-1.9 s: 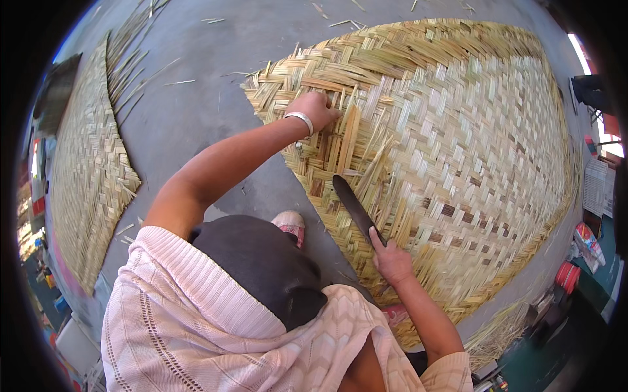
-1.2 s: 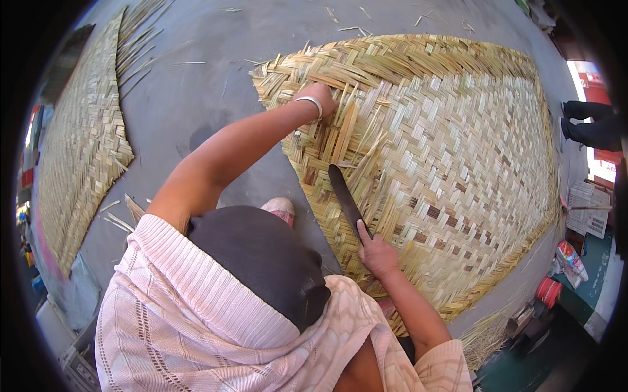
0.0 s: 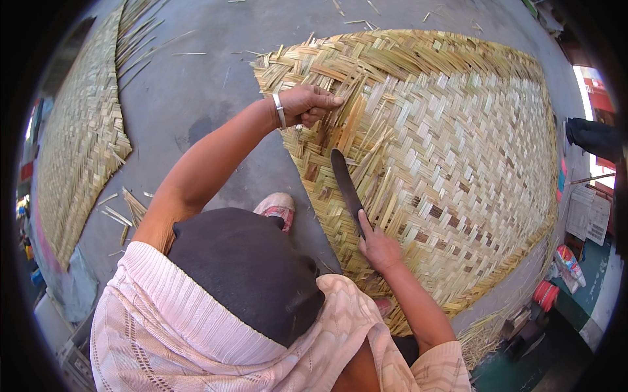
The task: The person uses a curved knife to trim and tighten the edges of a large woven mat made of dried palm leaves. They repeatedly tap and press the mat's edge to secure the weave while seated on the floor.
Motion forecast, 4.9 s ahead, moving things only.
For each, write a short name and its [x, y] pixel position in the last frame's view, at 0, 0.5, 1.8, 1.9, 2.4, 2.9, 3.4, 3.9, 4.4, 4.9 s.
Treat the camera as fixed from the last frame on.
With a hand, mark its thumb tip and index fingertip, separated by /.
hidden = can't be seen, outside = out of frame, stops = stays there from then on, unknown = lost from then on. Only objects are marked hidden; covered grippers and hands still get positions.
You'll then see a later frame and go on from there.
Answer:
long curved dark knife: [350, 195] [351, 195] [353, 148] [353, 148] [351, 152] [347, 142] [340, 132] [341, 121] [342, 119] [342, 131]
left hand: [339, 97]/[330, 106] [342, 108]/[333, 102] [336, 100]/[332, 103] [332, 107]/[331, 103] [336, 113]/[333, 114] [339, 102]/[332, 108] [343, 88]/[337, 97] [346, 89]/[335, 101] [344, 89]/[333, 101] [344, 100]/[323, 92]
right hand: [362, 243]/[362, 211] [365, 248]/[365, 215] [357, 157]/[351, 145] [356, 157]/[352, 145] [356, 174]/[356, 159] [344, 169]/[349, 153] [336, 156]/[342, 138] [329, 144]/[342, 124] [328, 145]/[341, 123] [335, 164]/[346, 143]

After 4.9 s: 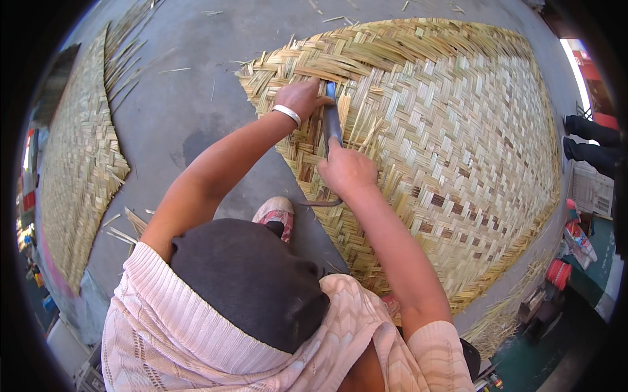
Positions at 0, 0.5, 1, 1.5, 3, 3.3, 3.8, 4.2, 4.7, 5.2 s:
long curved dark knife: [333, 129] [374, 156] [334, 155] [343, 152] [335, 146] [336, 147] [374, 165] [359, 171] [350, 163] [351, 164]
left hand: [332, 98]/[310, 92] [331, 89]/[325, 83] [331, 110]/[323, 114] [328, 106]/[324, 112] [331, 108]/[323, 115] [330, 124]/[314, 124] [331, 114]/[327, 104] [343, 125]/[340, 124] [335, 126]/[328, 132] [333, 111]/[329, 120]
right hand: [328, 163]/[338, 140] [386, 207]/[384, 178] [342, 186]/[339, 164] [349, 174]/[348, 163] [328, 178]/[335, 160] [329, 181]/[338, 161] [377, 208]/[379, 180] [365, 204]/[362, 180] [355, 195]/[355, 176] [361, 190]/[354, 176]

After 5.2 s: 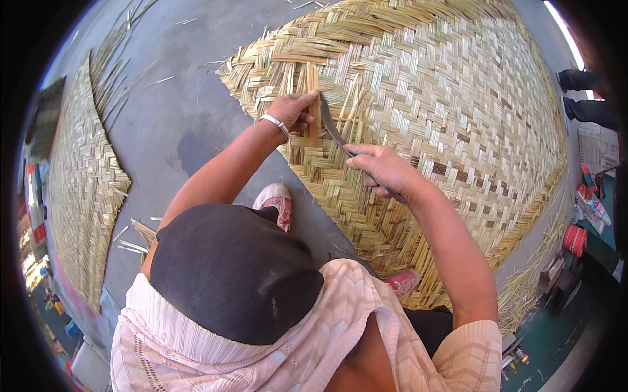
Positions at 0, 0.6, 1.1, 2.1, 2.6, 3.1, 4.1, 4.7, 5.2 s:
long curved dark knife: [339, 140] [327, 130] [328, 131] [378, 151] [359, 157] [359, 132] [355, 158] [355, 152] [346, 145]
left hand: [316, 92]/[315, 102] [319, 101]/[311, 108] [321, 113]/[305, 117] [343, 137]/[336, 139] [333, 100]/[330, 105] [337, 81]/[330, 77] [333, 124]/[322, 133] [340, 123]/[330, 132] [337, 118]/[333, 129]
right hand: [352, 164]/[345, 152] [322, 159]/[331, 137] [324, 160]/[329, 139] [385, 197]/[385, 164] [381, 211]/[375, 178] [382, 173]/[375, 146] [368, 191]/[366, 174] [363, 175]/[361, 159] [345, 170]/[349, 149]

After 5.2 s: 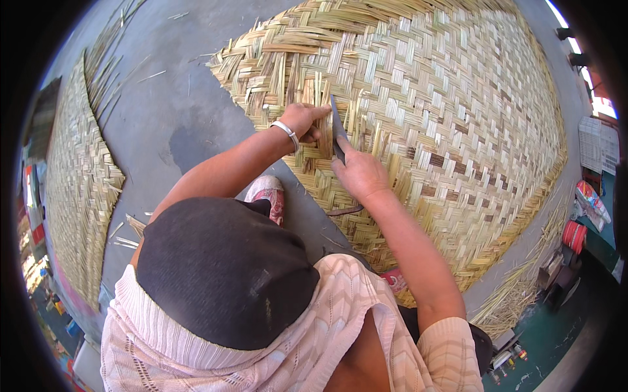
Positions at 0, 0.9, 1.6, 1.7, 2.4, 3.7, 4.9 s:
long curved dark knife: [339, 135] [338, 133] [339, 131] [339, 131] [375, 166] [369, 160] [347, 147]
left hand: [330, 107]/[326, 119] [327, 113]/[321, 124] [331, 110]/[323, 124] [332, 114]/[322, 126] [327, 119]/[309, 116] [340, 143]/[335, 144] [339, 144]/[341, 149]
right hand: [338, 161]/[343, 140] [337, 163]/[343, 138] [340, 163]/[344, 140] [341, 163]/[344, 140] [393, 213]/[391, 180] [378, 206]/[377, 178] [342, 179]/[347, 154]

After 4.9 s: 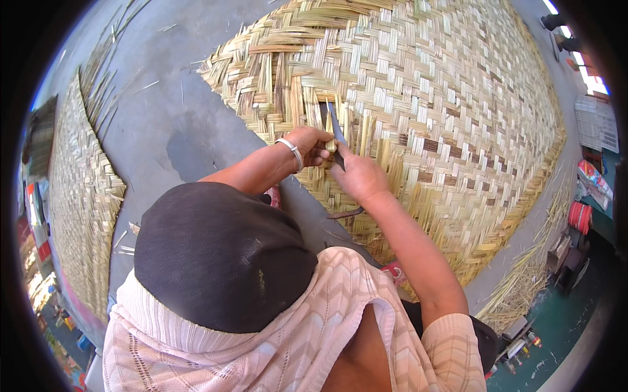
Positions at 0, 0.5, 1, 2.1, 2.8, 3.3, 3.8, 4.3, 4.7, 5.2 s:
long curved dark knife: [339, 138] [338, 136] [341, 141] [389, 162] [343, 175] [357, 164] [349, 158] [349, 155] [349, 154] [395, 186]
left hand: [331, 136]/[333, 142] [329, 115]/[327, 124] [330, 133]/[313, 132] [338, 125]/[330, 123] [340, 133]/[330, 135] [332, 127]/[328, 137] [335, 124]/[332, 133] [337, 128]/[329, 136] [339, 143]/[317, 142] [336, 128]/[322, 128]
right hand: [335, 170]/[340, 146] [336, 171]/[339, 146] [348, 179]/[349, 152] [400, 209]/[400, 181] [368, 218]/[360, 193] [370, 196]/[368, 179] [355, 194]/[357, 171] [352, 190]/[353, 169] [355, 191]/[356, 168] [415, 232]/[411, 203]

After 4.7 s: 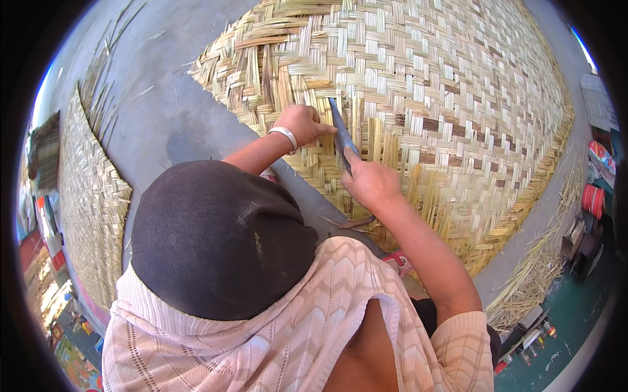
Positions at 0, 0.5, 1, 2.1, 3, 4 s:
long curved dark knife: [343, 138] [392, 168] [366, 171] [362, 161] [355, 152] [356, 151]
left hand: [333, 129]/[312, 130] [330, 114]/[316, 115] [341, 132]/[338, 139] [340, 132]/[335, 137] [342, 129]/[338, 138] [344, 143]/[323, 141]
right hand: [352, 176]/[352, 152] [415, 216]/[411, 185] [387, 213]/[379, 187] [380, 194]/[377, 181] [360, 188]/[360, 161] [364, 189]/[363, 160]

